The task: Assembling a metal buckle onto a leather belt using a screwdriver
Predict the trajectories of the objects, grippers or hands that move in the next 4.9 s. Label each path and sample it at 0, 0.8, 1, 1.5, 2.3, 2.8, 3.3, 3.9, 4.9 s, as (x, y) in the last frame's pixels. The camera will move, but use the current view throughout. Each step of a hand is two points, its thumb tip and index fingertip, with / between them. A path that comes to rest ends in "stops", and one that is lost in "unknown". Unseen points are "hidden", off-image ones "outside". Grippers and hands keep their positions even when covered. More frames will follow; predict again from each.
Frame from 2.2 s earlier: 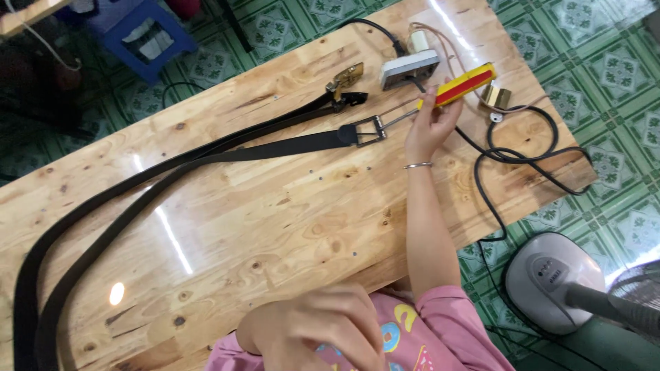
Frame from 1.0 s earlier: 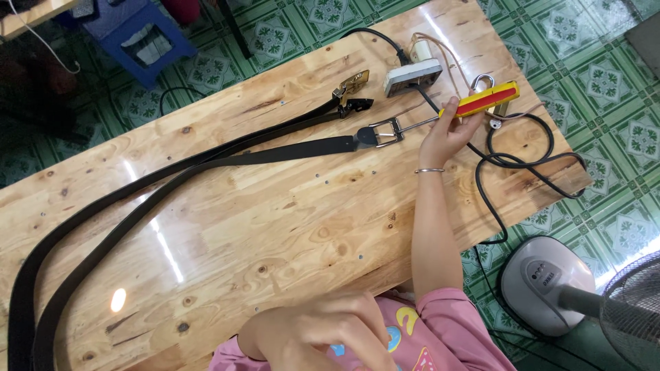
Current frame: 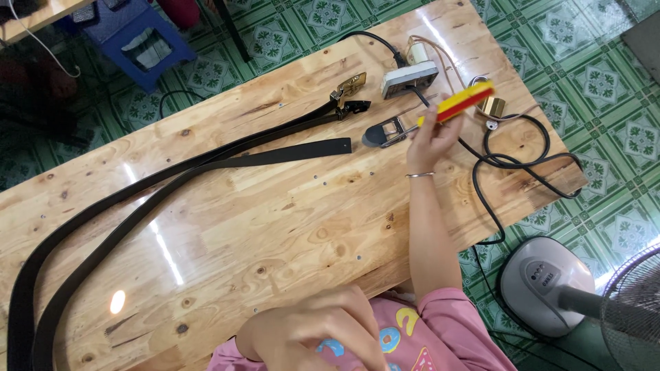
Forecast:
black belt with black buckle: (155, 179) (155, 179) (155, 179) (155, 179) (155, 179) (155, 179) (155, 179) (155, 179) (142, 198)
left hand: (346, 366)/(376, 360) (303, 360)/(312, 356) (307, 363)/(322, 363) (306, 363)/(324, 367) (352, 166)/(357, 158) (347, 151)/(345, 138) (340, 142)/(328, 123) (327, 142)/(324, 128) (268, 117)/(291, 112)
right hand: (433, 109)/(446, 99) (424, 111)/(445, 101) (418, 111)/(439, 102) (418, 110)/(437, 102) (413, 108)/(446, 100) (420, 105)/(454, 98) (423, 107)/(455, 99) (421, 107)/(443, 98) (448, 103)/(459, 99)

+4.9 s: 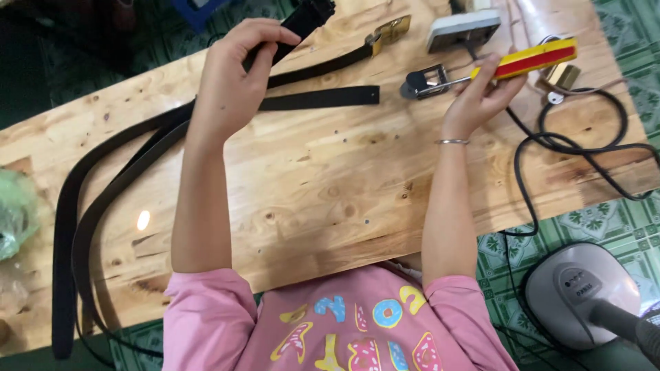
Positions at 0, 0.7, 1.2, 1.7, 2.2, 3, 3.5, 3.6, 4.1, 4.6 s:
yellow and red screwdriver: (514, 65) (487, 67) (501, 87) (463, 76) (479, 76) (527, 90) stops
black belt with black buckle: (157, 124) (172, 120) (173, 118) (179, 114) (188, 110) stops
left hand: (272, 46)/(297, 43) (314, 153)/(327, 155) (339, 129)/(325, 140) (349, 147)/(336, 134) (364, 182)/(352, 138) (355, 162)/(347, 139) (352, 158)/(347, 138) stops
right hand: (496, 61)/(511, 57) (468, 65)/(482, 56) (493, 70)/(500, 66) (446, 67)/(449, 70) (464, 63)/(468, 70) (519, 72)/(528, 73) (519, 70)/(523, 73) (519, 70)/(522, 74) (518, 70)/(526, 73) (517, 71)/(531, 72)

